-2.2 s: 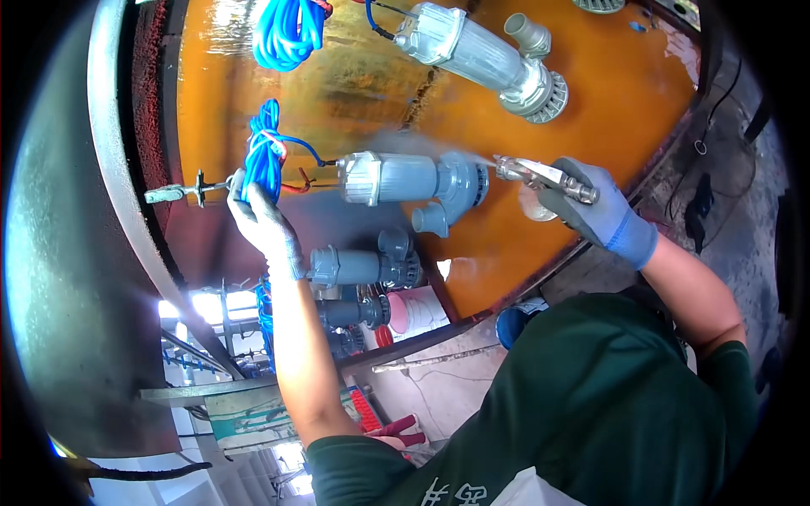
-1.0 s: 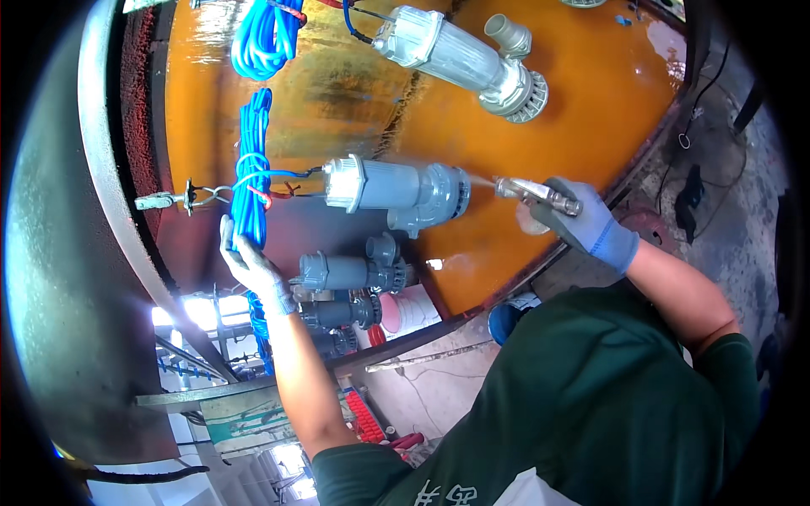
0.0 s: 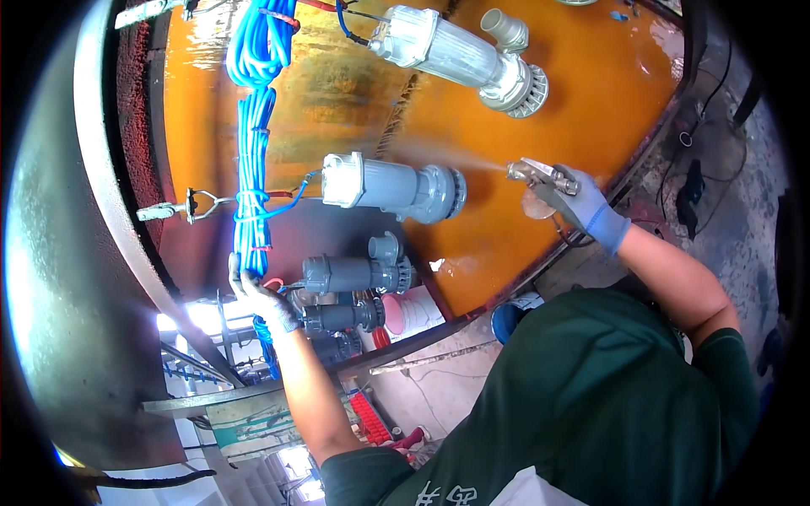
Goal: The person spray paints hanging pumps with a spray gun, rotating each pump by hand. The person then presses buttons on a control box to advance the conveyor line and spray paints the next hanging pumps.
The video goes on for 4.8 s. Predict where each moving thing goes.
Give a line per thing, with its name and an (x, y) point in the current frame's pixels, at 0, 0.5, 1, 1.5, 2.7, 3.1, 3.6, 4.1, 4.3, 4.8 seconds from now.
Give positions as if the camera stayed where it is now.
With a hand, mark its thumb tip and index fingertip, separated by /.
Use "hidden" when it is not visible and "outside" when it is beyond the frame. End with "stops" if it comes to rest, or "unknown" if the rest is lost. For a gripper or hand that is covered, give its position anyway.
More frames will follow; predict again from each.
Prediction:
metal spray gun: (542, 178) (543, 215) (551, 189) (520, 233) (553, 219) (554, 192) (514, 157) (467, 165) (464, 153) (414, 123)
submersible pump with blue cable: (391, 186) (394, 191) (394, 182) (389, 190) (412, 178) (415, 173) (261, 255) (228, 338) (247, 321) (286, 289)
left hand: (242, 271)/(235, 257) (231, 268)/(231, 263) (237, 264)/(239, 257) (242, 263)/(239, 257) (228, 269)/(207, 268) (239, 228)/(225, 206) (263, 240)/(251, 231) (268, 279)/(255, 263) (262, 283)/(258, 268) (269, 276)/(255, 276)
right hand: (536, 189)/(537, 190) (544, 228)/(547, 220) (556, 212)/(559, 204) (527, 237)/(535, 228) (556, 236)/(559, 228) (549, 221)/(555, 214) (522, 182)/(521, 172) (479, 189)/(463, 165) (484, 181)/(471, 158) (432, 149)/(427, 127)

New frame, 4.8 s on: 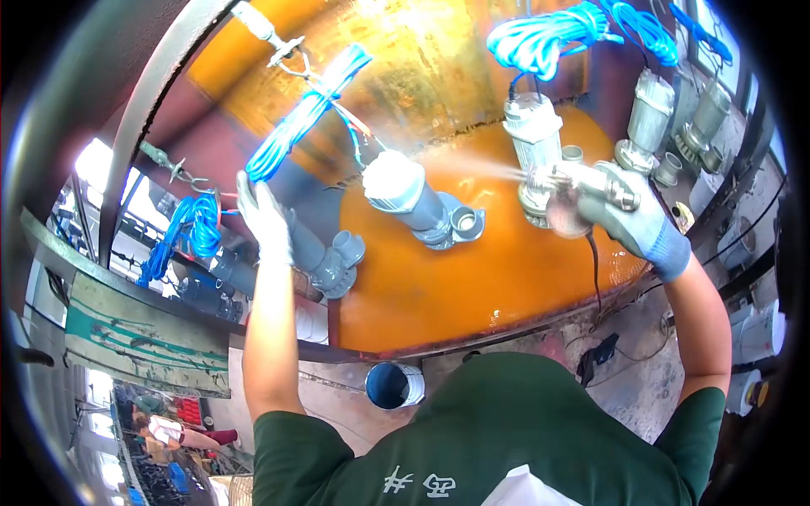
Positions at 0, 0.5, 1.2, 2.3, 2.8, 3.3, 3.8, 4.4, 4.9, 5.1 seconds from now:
metal spray gun: (576, 185) (529, 149) (506, 150) (527, 147) (571, 197) (578, 238) (538, 223) (479, 137) (472, 170) (480, 113)
submersible pump with blue cable: (416, 202) (380, 206) (380, 206) (380, 206) (380, 206) (431, 200) (407, 208) (388, 210) (376, 214) (383, 211)
left hand: (260, 184)/(243, 173) (405, 380)/(404, 381) (417, 405)/(419, 406) (424, 409)/(423, 408) (408, 329)/(400, 312) (405, 129)/(389, 98) (314, 179)/(303, 160) (322, 180)/(312, 161) (304, 183)/(298, 169) (285, 181)/(285, 166)
right hand: (580, 206)/(573, 192) (537, 167)/(516, 147) (516, 169)/(490, 148) (529, 164)/(515, 145) (572, 217)/(574, 214) (582, 257)/(574, 249) (543, 242)/(548, 240) (486, 168)/(501, 150) (484, 201)/(510, 186) (487, 147)/(482, 123)

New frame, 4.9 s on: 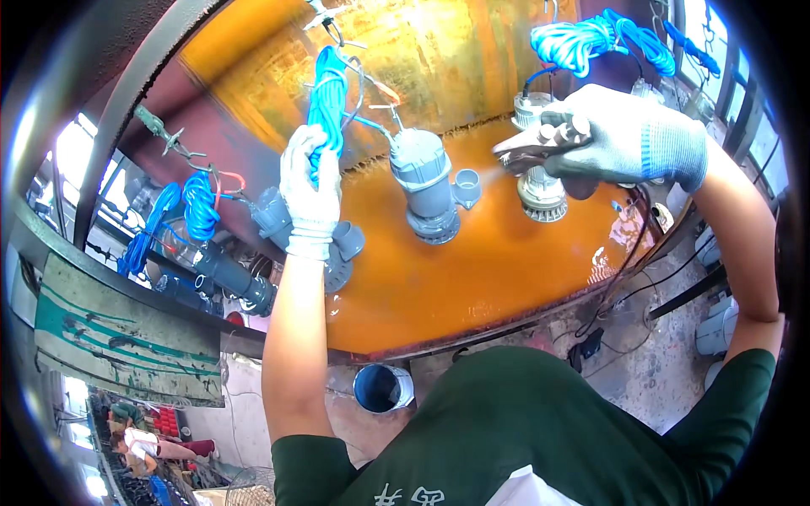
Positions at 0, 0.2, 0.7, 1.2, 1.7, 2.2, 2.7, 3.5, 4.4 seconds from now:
metal spray gun: (538, 143) (544, 94) (526, 99) (530, 199) (574, 211) (545, 291) (557, 311) (581, 161) (557, 154)
submersible pump with blue cable: (427, 185) (424, 186) (418, 190) (429, 187) (421, 190) stops
left hand: (330, 154)/(324, 139) (304, 153)/(305, 138) (291, 135)/(289, 130) (298, 137)/(298, 125) (310, 145)/(301, 136) (306, 133)/(295, 128) (296, 95)/(283, 82) (319, 76)/(327, 74) (325, 77)/(323, 84)
right hand: (554, 170)/(567, 161) (553, 124)/(541, 104) (529, 122)/(510, 105) (548, 218)/(553, 183) (579, 239)/(579, 219) (541, 306)/(544, 300) (554, 326)/(556, 314) (584, 184)/(583, 169) (556, 182)/(550, 159)

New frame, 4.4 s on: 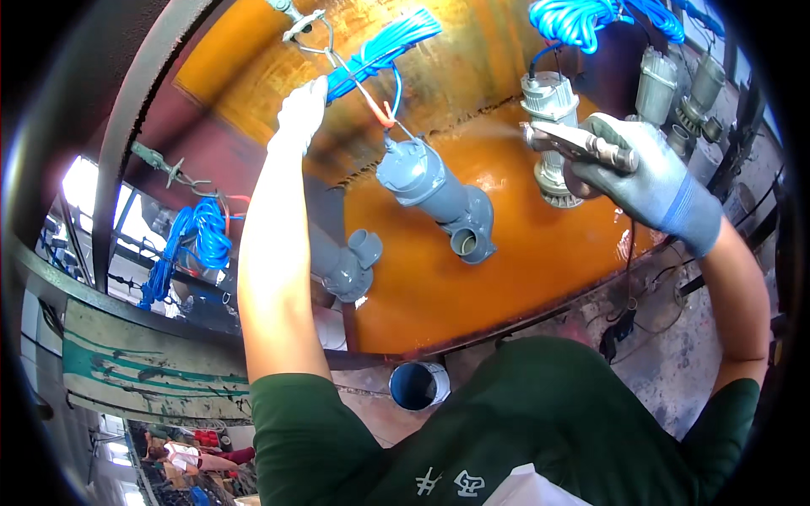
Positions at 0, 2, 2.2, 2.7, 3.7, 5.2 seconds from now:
metal spray gun: (576, 145) (598, 276) (603, 295) (614, 307) (628, 217) (562, 288)
left hand: (323, 85)/(323, 92) (310, 135)/(295, 125) (302, 158)/(291, 142) (291, 154)/(262, 126) (326, 136)/(307, 117) (395, 121)/(370, 85)
right hand: (577, 178)/(568, 151) (597, 286)/(601, 279) (599, 309)/(603, 302) (611, 317)/(614, 311) (633, 253)/(642, 224) (567, 290)/(564, 287)

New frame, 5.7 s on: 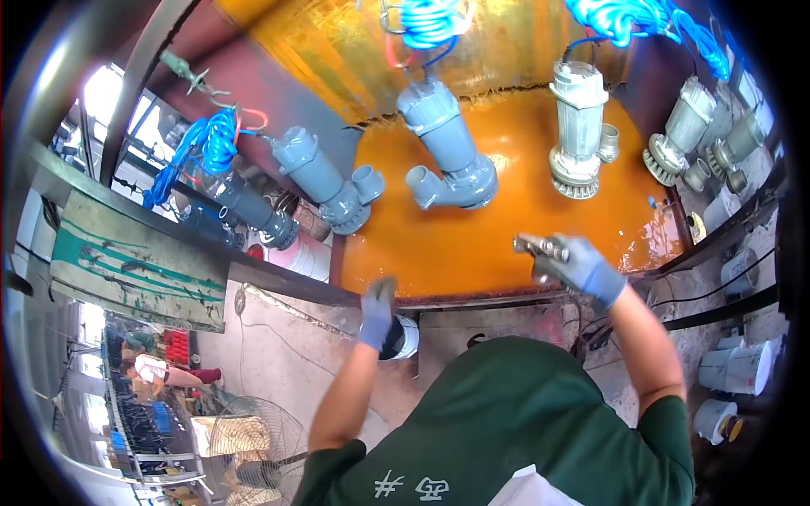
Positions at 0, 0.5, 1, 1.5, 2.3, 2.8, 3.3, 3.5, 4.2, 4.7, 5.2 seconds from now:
metal spray gun: (540, 248) (425, 135) (532, 279) (565, 394) hidden hidden hidden hidden (655, 285) (637, 247) (631, 249)
left hand: (387, 287)/(391, 280) (398, 418)/(403, 420) (395, 407)/(399, 408) (379, 384)/(382, 386) (263, 338)/(257, 333) (354, 339)/(353, 331) (415, 393)/(415, 395) (432, 356)/(431, 358) (583, 122)/(587, 98) (585, 103)/(583, 73) (585, 91)/(581, 72)
right hand: (540, 263)/(542, 259) (418, 154)/(438, 157) (528, 296)/(518, 276) (558, 410)/(566, 409) (492, 313)/(501, 302) (451, 313)/(458, 303) (518, 303)/(523, 297) (571, 316)/(575, 312) (652, 296)/(656, 289) (636, 254)/(640, 254) (627, 255)/(632, 259)

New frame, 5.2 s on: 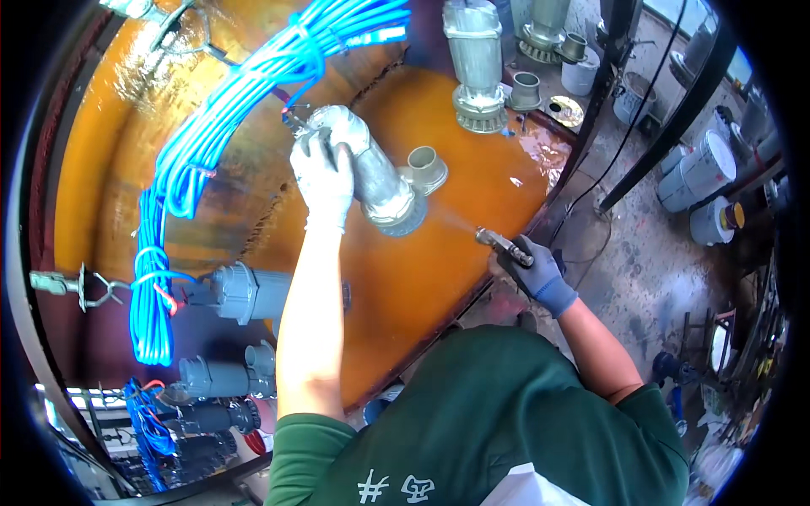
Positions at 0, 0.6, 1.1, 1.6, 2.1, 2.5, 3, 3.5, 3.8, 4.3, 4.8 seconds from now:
metal spray gun: (504, 247) (489, 257) (498, 251) (499, 250) (507, 250) (504, 254) (510, 268) (504, 271) (505, 270) (522, 266) (525, 268)
submersible pump with blue cable: (370, 172) (369, 166) (363, 165) (354, 176) (359, 187) (350, 186) (343, 181) (343, 171) (334, 166) (326, 177) (337, 178)
left hand: (343, 147)/(325, 131) (321, 120)/(312, 125) (306, 127)/(306, 122) (283, 147)/(285, 137) (300, 165)/(295, 157) (282, 144)/(287, 142) (272, 146)/(274, 149) (334, 144)/(332, 141) (324, 138)/(320, 128) (315, 152)/(310, 143) (323, 160)/(332, 139)
right hand: (503, 258)/(513, 253) (487, 270)/(494, 266) (494, 262)/(502, 260) (498, 267)/(506, 263) (509, 264)/(514, 262) (507, 266)/(510, 265) (510, 278)/(507, 278) (509, 271)/(494, 260) (508, 272)/(494, 276) (523, 270)/(509, 271) (526, 276)/(521, 278)

